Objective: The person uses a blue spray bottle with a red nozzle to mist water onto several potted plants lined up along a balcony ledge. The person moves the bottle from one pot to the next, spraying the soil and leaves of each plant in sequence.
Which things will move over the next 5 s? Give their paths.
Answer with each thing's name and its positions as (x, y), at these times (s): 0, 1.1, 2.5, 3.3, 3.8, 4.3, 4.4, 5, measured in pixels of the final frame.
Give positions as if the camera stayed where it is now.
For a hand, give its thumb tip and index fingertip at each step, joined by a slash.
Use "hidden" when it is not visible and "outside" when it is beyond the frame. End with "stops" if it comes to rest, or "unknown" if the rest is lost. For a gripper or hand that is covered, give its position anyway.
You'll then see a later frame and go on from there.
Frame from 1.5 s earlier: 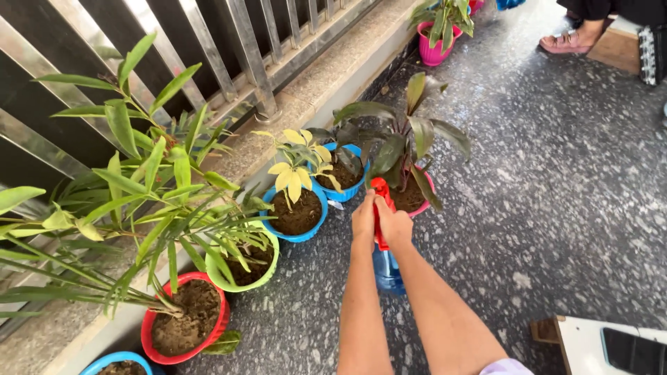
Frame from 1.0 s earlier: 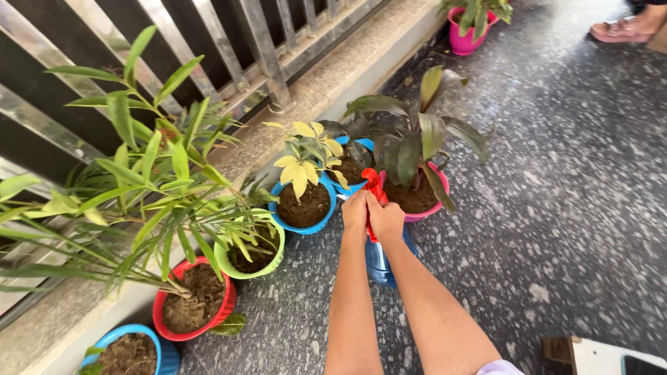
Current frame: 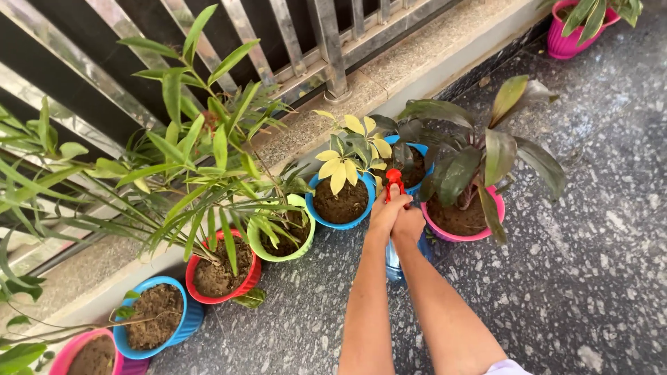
left hand: (409, 196)/(403, 191) (409, 193)/(395, 185) (408, 196)/(404, 186) (405, 197)/(400, 186) (404, 196)/(400, 186) (404, 194)/(399, 188) (403, 193)/(397, 187) (404, 192)/(386, 182)

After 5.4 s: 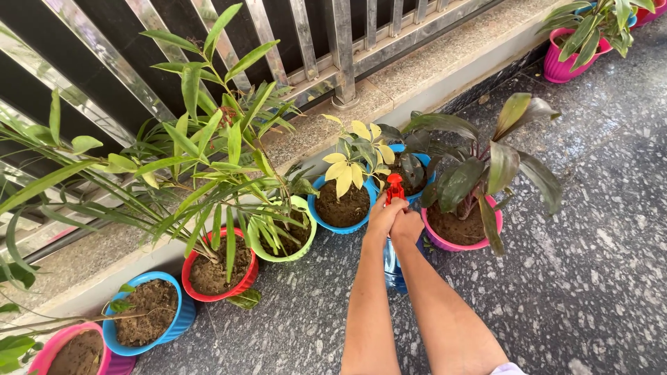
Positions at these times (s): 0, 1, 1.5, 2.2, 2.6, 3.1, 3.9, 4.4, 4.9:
blue spray bottle with red nozzle: (393, 243) (391, 243) (379, 252) (362, 256) (362, 259) (353, 263) (350, 263) stops
left hand: (406, 202)/(394, 190) (403, 199)/(395, 192) (386, 208)/(380, 200) (362, 216)/(343, 204) (359, 217)/(346, 206) (349, 224)/(341, 212) (348, 223)/(329, 211) (344, 222)/(340, 213) (346, 221)/(336, 206)
right hand: (396, 197)/(399, 216) (391, 191)/(397, 217) (379, 210)/(380, 221) (354, 211)/(362, 226) (348, 209)/(362, 228) (347, 221)/(354, 232) (336, 213)/(346, 237) (344, 219)/(348, 232) (335, 211)/(346, 236)

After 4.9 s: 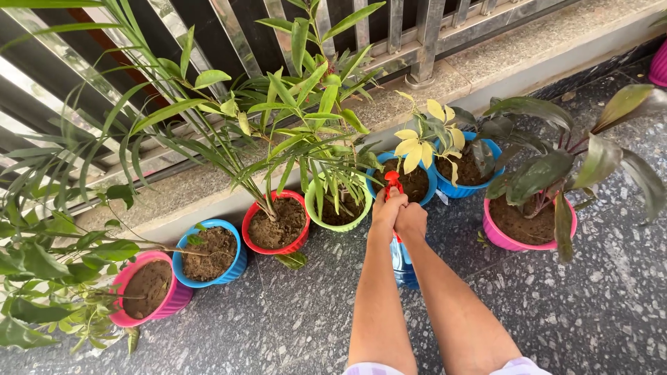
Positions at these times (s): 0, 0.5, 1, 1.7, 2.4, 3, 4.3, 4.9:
right hand: (393, 191)/(399, 217) (397, 192)/(405, 216) (395, 191)/(392, 212) (403, 192)/(398, 210) (401, 190)/(396, 209) (401, 188)/(400, 210) (409, 195)/(402, 210) (402, 190)/(397, 212)

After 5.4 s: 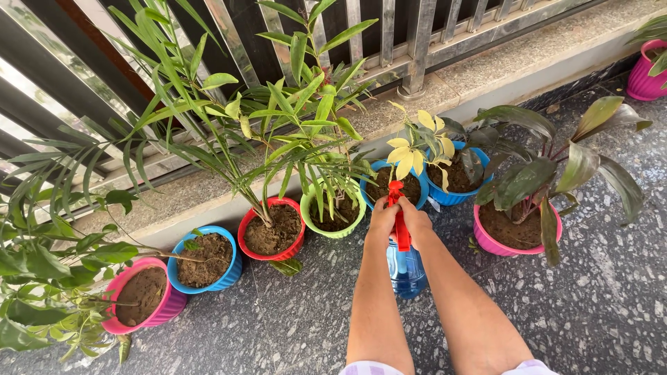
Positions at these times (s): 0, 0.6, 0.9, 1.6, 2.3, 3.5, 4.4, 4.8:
blue spray bottle with red nozzle: (403, 248) (403, 250) (403, 250) (404, 250) (404, 253) (402, 250) (391, 253) (386, 251)
left hand: (398, 204)/(390, 196) (395, 205)/(390, 197) (397, 205)/(390, 197) (396, 204)/(391, 198) (396, 202)/(392, 201) (395, 203)/(390, 197) (381, 202)/(371, 202) (377, 209)/(364, 205)
right hand: (401, 197)/(399, 216) (398, 199)/(399, 217) (400, 198)/(401, 216) (400, 198)/(401, 216) (399, 197)/(397, 216) (399, 196)/(400, 215) (382, 197)/(378, 215) (378, 202)/(376, 222)

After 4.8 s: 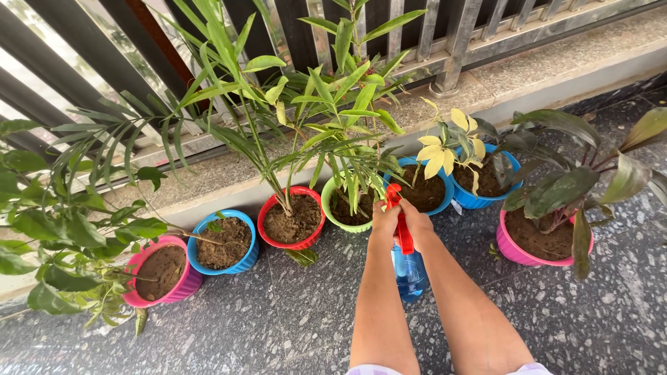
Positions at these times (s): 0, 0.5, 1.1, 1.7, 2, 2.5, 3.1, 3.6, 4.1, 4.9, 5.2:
blue spray bottle with red nozzle: (405, 250) (393, 259) (383, 263) (371, 258) (370, 265) (376, 277) (358, 269) (348, 269) (345, 274) (349, 270) (344, 270)
left hand: (399, 207)/(386, 201) (367, 208)/(380, 211) (363, 215)/(362, 217) (352, 199)/(361, 208) (358, 212)/(355, 213) (355, 212)/(365, 225) (347, 214)/(351, 220) (341, 238)/(334, 218) (347, 238)/(345, 222) (354, 228)/(354, 217) (352, 226)/(355, 222)
right hand: (402, 199)/(398, 219) (376, 207)/(373, 231) (366, 218)/(364, 238) (363, 210)/(359, 226) (363, 216)/(368, 233) (367, 221)/(369, 247) (344, 220)/(353, 237) (329, 224)/(339, 248) (336, 228)/(348, 244) (349, 222)/(354, 244) (352, 223)/(355, 242)

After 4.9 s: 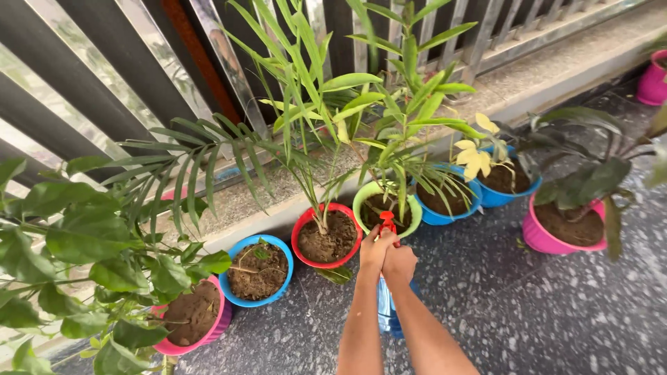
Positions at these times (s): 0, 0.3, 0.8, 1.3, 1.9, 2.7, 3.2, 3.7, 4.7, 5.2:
left hand: (394, 237)/(387, 227) (394, 236)/(393, 231) (391, 238)/(388, 231) (392, 238)/(377, 228) (396, 236)/(392, 235) (396, 235)/(375, 225) (397, 233)/(377, 224) (393, 232)/(386, 227) (397, 236)/(374, 226) (402, 236)/(375, 226)

